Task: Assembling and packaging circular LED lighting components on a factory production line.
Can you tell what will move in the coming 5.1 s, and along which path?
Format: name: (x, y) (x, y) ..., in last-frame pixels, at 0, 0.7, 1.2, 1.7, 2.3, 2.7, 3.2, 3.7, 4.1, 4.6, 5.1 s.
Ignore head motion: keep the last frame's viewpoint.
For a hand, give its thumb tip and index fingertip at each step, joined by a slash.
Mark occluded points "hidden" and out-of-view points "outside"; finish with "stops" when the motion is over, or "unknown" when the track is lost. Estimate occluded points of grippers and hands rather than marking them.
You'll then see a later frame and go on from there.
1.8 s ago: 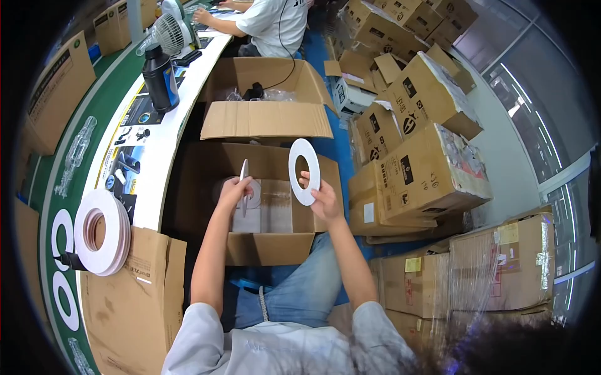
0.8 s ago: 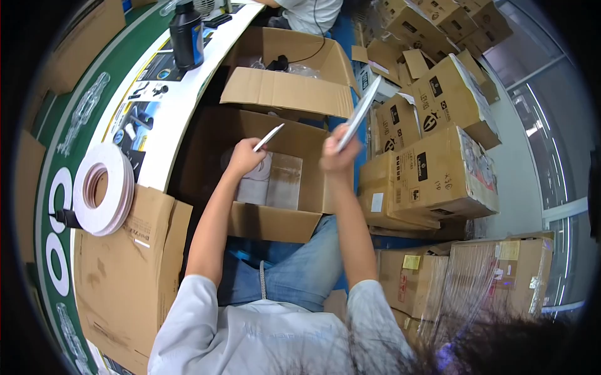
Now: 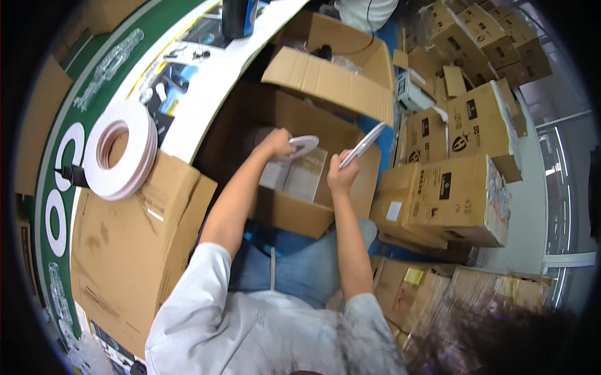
white flat ring: (299, 146) (309, 150) (317, 162) (311, 154) (344, 137) (322, 139) (338, 136) (299, 136) (321, 150) (187, 86) (134, 134)
white flat ring: (362, 146) (361, 140) (342, 153) (336, 162) (329, 182) (324, 170) (329, 167) (327, 151) (325, 151) (184, 84) (129, 133)
left hand: (297, 150)/(295, 145) (306, 160)/(300, 151) (315, 162)/(306, 155) (304, 156)/(296, 148) (329, 163)/(327, 155) (316, 156)/(314, 152) (327, 158)/(325, 158) (287, 124)/(300, 134) (286, 132)/(316, 144) (297, 134)/(318, 145) (298, 147)/(304, 160)
right hand: (327, 161)/(332, 161) (338, 158)/(345, 156) (330, 167)/(336, 165) (320, 166)/(326, 165) (323, 176)/(320, 177) (322, 170)/(322, 176) (330, 165)/(327, 167) (348, 162)/(345, 148) (339, 155)/(348, 147) (208, 72)/(228, 40) (146, 130)/(151, 83)

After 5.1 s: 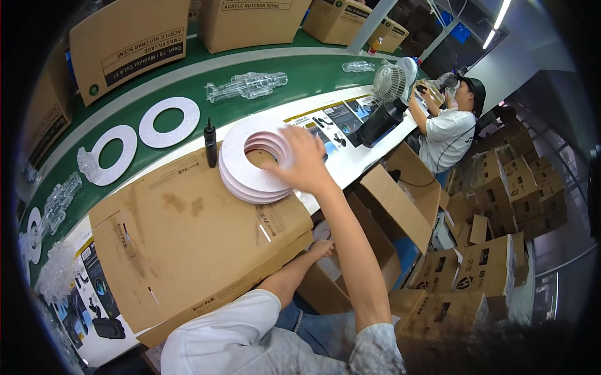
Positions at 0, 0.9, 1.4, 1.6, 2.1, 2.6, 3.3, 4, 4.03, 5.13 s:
white flat ring: hidden hidden (319, 238) (297, 228) (304, 253) (300, 250) (334, 245) (344, 243) (346, 242) (364, 243)
white flat ring: hidden (340, 228) (321, 237) (298, 227) (304, 251) (301, 248) (338, 246) (371, 257) (374, 258) (381, 262)
left hand: (337, 236)/(335, 249) (317, 265)/(310, 260) (309, 271)/(299, 266) (300, 269)/(291, 264) (301, 273)/(291, 269) (305, 271)/(296, 265) (337, 257)/(332, 247) (353, 242)/(351, 235) (355, 241)/(354, 233) (366, 241)/(365, 240)
right hand: (275, 163)/(297, 131) (341, 246)/(338, 247) (305, 247)/(318, 241) (292, 235)/(307, 231) (286, 251)/(295, 248) (288, 245)/(297, 248) (337, 246)/(332, 249) (378, 258)/(370, 256) (381, 259)/(373, 257) (388, 268)/(381, 261)

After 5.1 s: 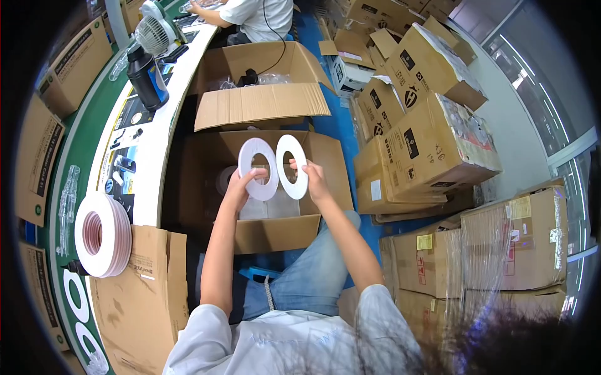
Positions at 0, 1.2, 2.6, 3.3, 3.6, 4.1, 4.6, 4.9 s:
white flat ring: (257, 169) (247, 159) (255, 167) (253, 172) (248, 172) (246, 158) (241, 176) (261, 167)
white flat ring: (292, 167) (292, 148) (276, 162) (310, 147) (277, 152) (276, 153) (271, 180) (276, 175)
left hand: (254, 167)/(258, 164) (255, 171)/(253, 169) (249, 178)/(250, 175) (248, 187)/(247, 181) (253, 185)/(247, 177) (249, 186)/(241, 177) (255, 186)/(253, 184) (264, 179)/(261, 175)
right hand: (304, 166)/(292, 166) (306, 158)/(297, 154) (276, 169)/(274, 166) (266, 175)/(272, 170) (266, 176)/(272, 172) (264, 189)/(268, 182) (277, 191)/(277, 189) (278, 183)/(279, 184)

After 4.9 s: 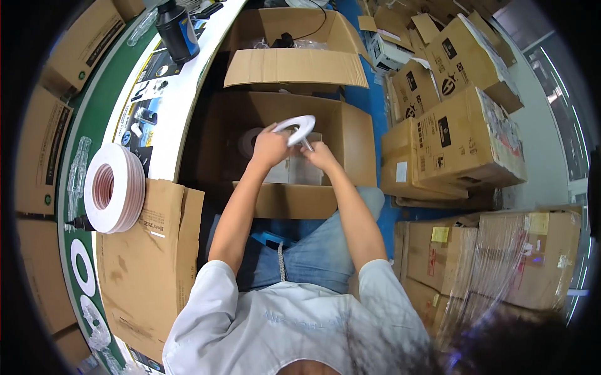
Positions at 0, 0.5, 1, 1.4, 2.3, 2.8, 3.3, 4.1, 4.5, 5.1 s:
white flat ring: (292, 131) (293, 130) (270, 134) (308, 129) (121, 181) hidden hidden hidden hidden hidden
white flat ring: (305, 142) (306, 138) (304, 133) (304, 130) (108, 183) (103, 187) stops
white flat ring: hidden hidden hidden hidden hidden (277, 144) (286, 144) (306, 144) (270, 140) (271, 129)
left hand: (294, 144)/(292, 140) (294, 146)/(291, 145) (265, 124)/(273, 133) (273, 127)/(294, 128) (274, 147)/(271, 141) (268, 167)/(262, 165) (273, 157)/(269, 154) (304, 155)/(297, 152) (258, 138)/(263, 136) (276, 120)/(275, 119)
right hand: (307, 150)/(308, 152) (303, 143)/(302, 144) (331, 133)/(321, 127) (316, 132)/(329, 120) (123, 147)/(132, 106) (295, 192)/(295, 187) (288, 198)/(288, 199) (311, 141)/(301, 144) (319, 137)/(314, 139) (306, 134)/(301, 137)

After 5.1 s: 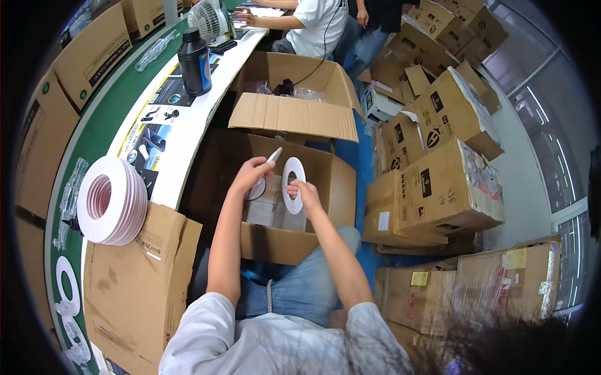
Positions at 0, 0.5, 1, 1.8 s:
white flat ring: (294, 185) (299, 174) (297, 178) (302, 156)
left hand: (272, 164)/(270, 163) (272, 169)/(273, 173) (272, 179)/(270, 186) (261, 185)/(260, 185)
right hand: (298, 180)/(292, 183) (301, 171)/(295, 174) stops

